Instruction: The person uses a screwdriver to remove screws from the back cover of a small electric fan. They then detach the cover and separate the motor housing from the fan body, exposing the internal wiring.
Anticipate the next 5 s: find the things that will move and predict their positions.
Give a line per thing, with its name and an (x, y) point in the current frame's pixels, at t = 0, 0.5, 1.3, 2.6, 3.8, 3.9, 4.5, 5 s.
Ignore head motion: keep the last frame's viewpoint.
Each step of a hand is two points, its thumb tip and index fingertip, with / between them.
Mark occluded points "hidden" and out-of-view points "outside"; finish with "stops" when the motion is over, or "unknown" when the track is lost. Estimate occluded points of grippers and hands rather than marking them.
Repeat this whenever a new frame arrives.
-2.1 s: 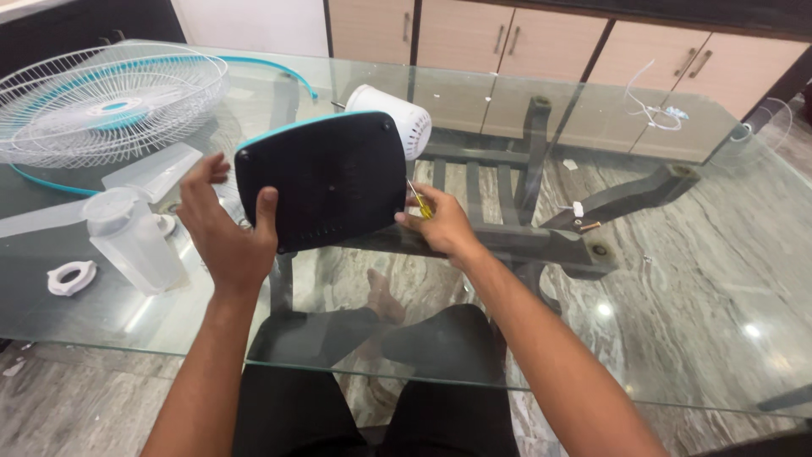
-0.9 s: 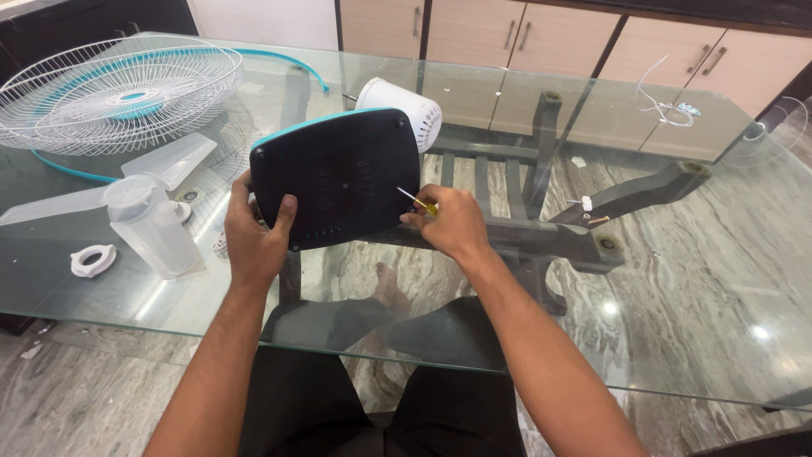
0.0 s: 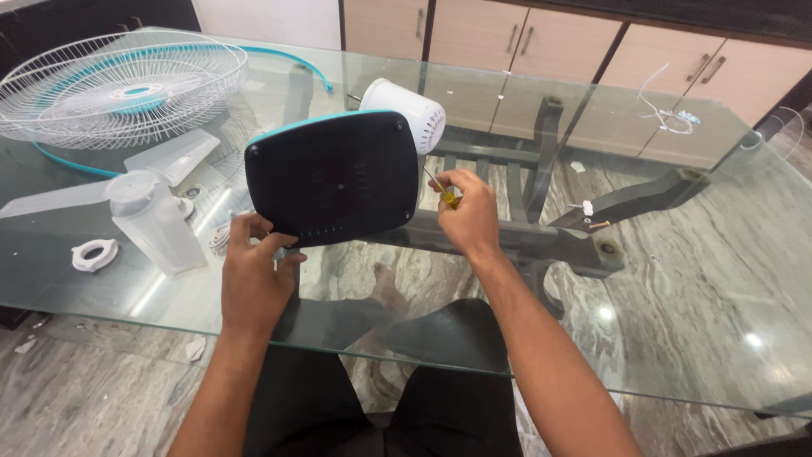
turquoise fan base with black bottom: (334, 178) (338, 179) (336, 179) (337, 180) (394, 188) (402, 190) (445, 206) (481, 195)
yellow-handled screwdriver: (445, 193) (427, 208) (434, 205) (435, 202) (532, 167) (536, 170) (552, 168) (589, 208)
left hand: (303, 260)/(294, 241) (298, 248)/(289, 236) (297, 247)/(286, 238) (258, 157)/(261, 143) (351, 209)/(330, 158) (364, 217)/(342, 167) (441, 255)/(406, 214) (343, 132)/(338, 145)
right hand: (447, 200)/(435, 182) (409, 226)/(425, 199) (417, 203)/(415, 199) (419, 197)/(415, 200) (520, 157)/(502, 163) (523, 158)/(504, 167) (547, 144)/(535, 154) (584, 170)/(577, 157)

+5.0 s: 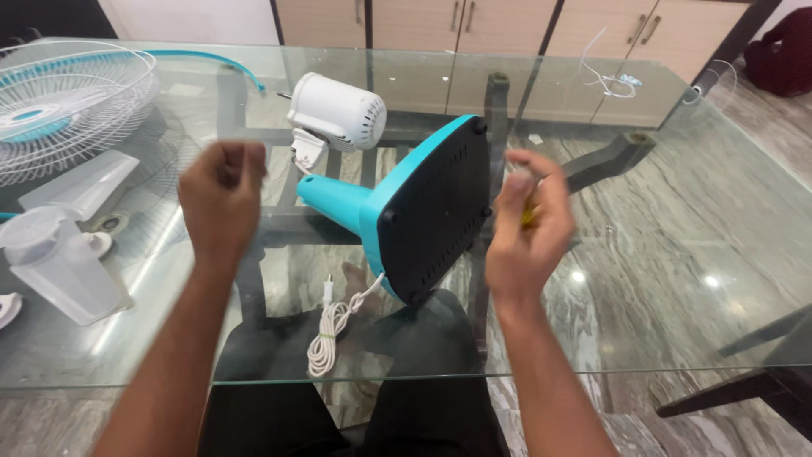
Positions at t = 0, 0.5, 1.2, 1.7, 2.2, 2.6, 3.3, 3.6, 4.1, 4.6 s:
turquoise fan base with black bottom: (412, 209) (424, 206) (471, 199) (474, 206) (490, 199) (499, 199) (469, 181) (460, 177) (459, 172) (463, 164)
white fan motor housing: (337, 113) (343, 122) (316, 147) (319, 152) (221, 224) (253, 257) (234, 270) (246, 272) (255, 274) (252, 281)
yellow-handled screwdriver: (527, 212) (395, 306) (533, 263) (383, 294) (398, 272) (401, 265) (396, 261) (390, 258) (397, 260) (410, 240)
left hand: (257, 151)/(256, 165) (332, 130)/(292, 77) (298, 165)/(254, 143) (323, 180)/(303, 120) (240, 235)/(152, 213) (288, 252)/(265, 196) (306, 270)/(284, 264) (320, 251)/(298, 257) (324, 246)/(301, 252) (317, 258)/(325, 264)
right hand: (515, 173)/(510, 156) (345, 294)/(383, 208) (492, 247)/(543, 171) (388, 290)/(373, 240) (412, 281)/(383, 227) (428, 266)/(387, 221) (401, 261)/(369, 212) (387, 250)/(360, 206) (387, 239)/(365, 211) (401, 235)/(377, 193)

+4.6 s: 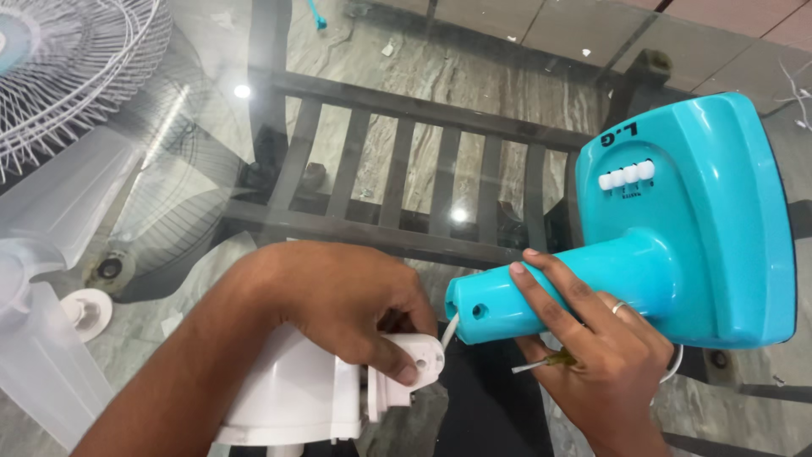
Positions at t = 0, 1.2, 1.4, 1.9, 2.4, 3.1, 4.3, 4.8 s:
turquoise fan base with black bottom: (660, 248) (638, 249) (609, 244) (602, 253) (611, 249) (607, 248) (610, 242) (603, 239)
white fan motor housing: (294, 374) (282, 369) (280, 359) (278, 361) (286, 360) (292, 345) (296, 365) (295, 367)
yellow-handled screwdriver: (548, 362) (588, 371) (620, 375) (584, 387) (559, 394) (527, 400) (523, 379) (524, 375)
left hand: (409, 387)/(410, 370) (425, 412)/(410, 367) (435, 421)/(396, 352) (430, 340)/(391, 338) (430, 301)/(431, 310) (446, 299)/(409, 289) (397, 335)/(404, 304) (391, 343)/(408, 323)
right hand: (519, 323)/(513, 267) (515, 328)/(535, 268) (536, 339)/(556, 268) (518, 343)/(527, 283) (499, 338)/(507, 286) (493, 330)/(485, 290) (489, 331)/(487, 286) (484, 328)/(483, 279)

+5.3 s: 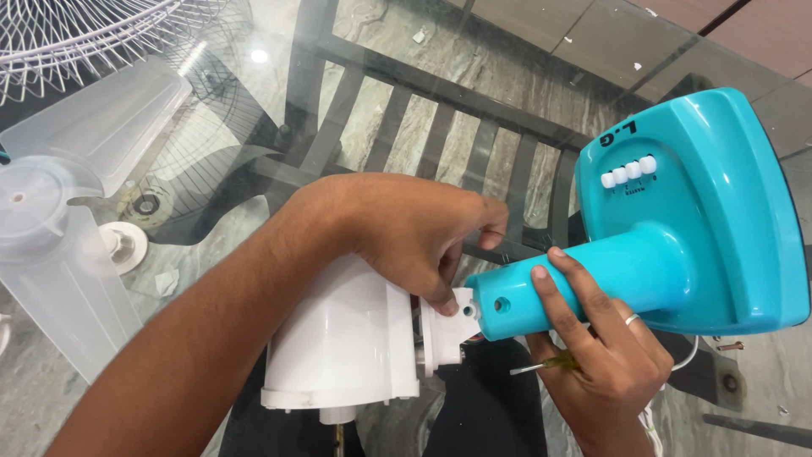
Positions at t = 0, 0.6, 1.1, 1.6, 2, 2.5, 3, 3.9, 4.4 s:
turquoise fan base with black bottom: (660, 237) (666, 240) stops
white fan motor housing: (340, 324) (342, 323) (331, 323) (328, 324) (321, 328) (324, 346) (318, 328) (332, 334) (324, 322)
yellow-handled screwdriver: (549, 363) (552, 364) (558, 365) (561, 368) (567, 368) (569, 367) (563, 371) stops
left hand: (444, 314)/(482, 248) (447, 319)/(477, 245) (473, 342)/(444, 294) (475, 327)/(439, 269) (480, 317)/(437, 309) (450, 348)/(439, 309) (419, 338)/(448, 304) (430, 342)/(445, 291) (431, 326)/(447, 296)
right hand: (518, 312)/(532, 266) (527, 315)/(529, 273) (529, 313)/(537, 271) (526, 317)/(542, 277) (529, 315)/(547, 273) stops

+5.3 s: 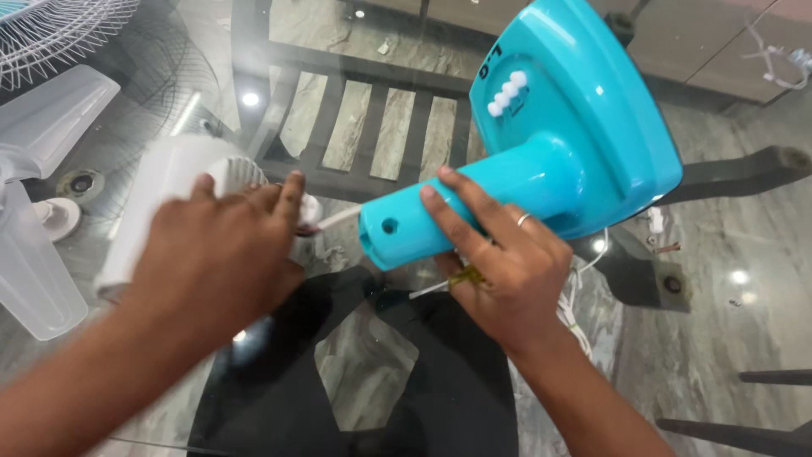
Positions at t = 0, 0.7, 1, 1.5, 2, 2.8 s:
turquoise fan base with black bottom: (552, 146) (541, 165) (544, 183) (542, 173) (540, 160) (517, 135)
white fan motor housing: (171, 209) (199, 186) (200, 201) (210, 197) (239, 193) (225, 217)
yellow-handled screwdriver: (457, 279) (455, 265) (455, 273) (448, 281) (446, 291) (460, 277)
left hand: (291, 241)/(299, 163) (251, 235)/(281, 192) (241, 245)/(273, 199) (240, 253)/(285, 192) (300, 284)/(325, 213) (302, 289)/(289, 313)
right hand: (437, 249)/(421, 190) (438, 232)/(417, 185) (436, 241)/(414, 194) (439, 249)/(424, 187) (421, 252)/(427, 200) (453, 256)/(438, 200)

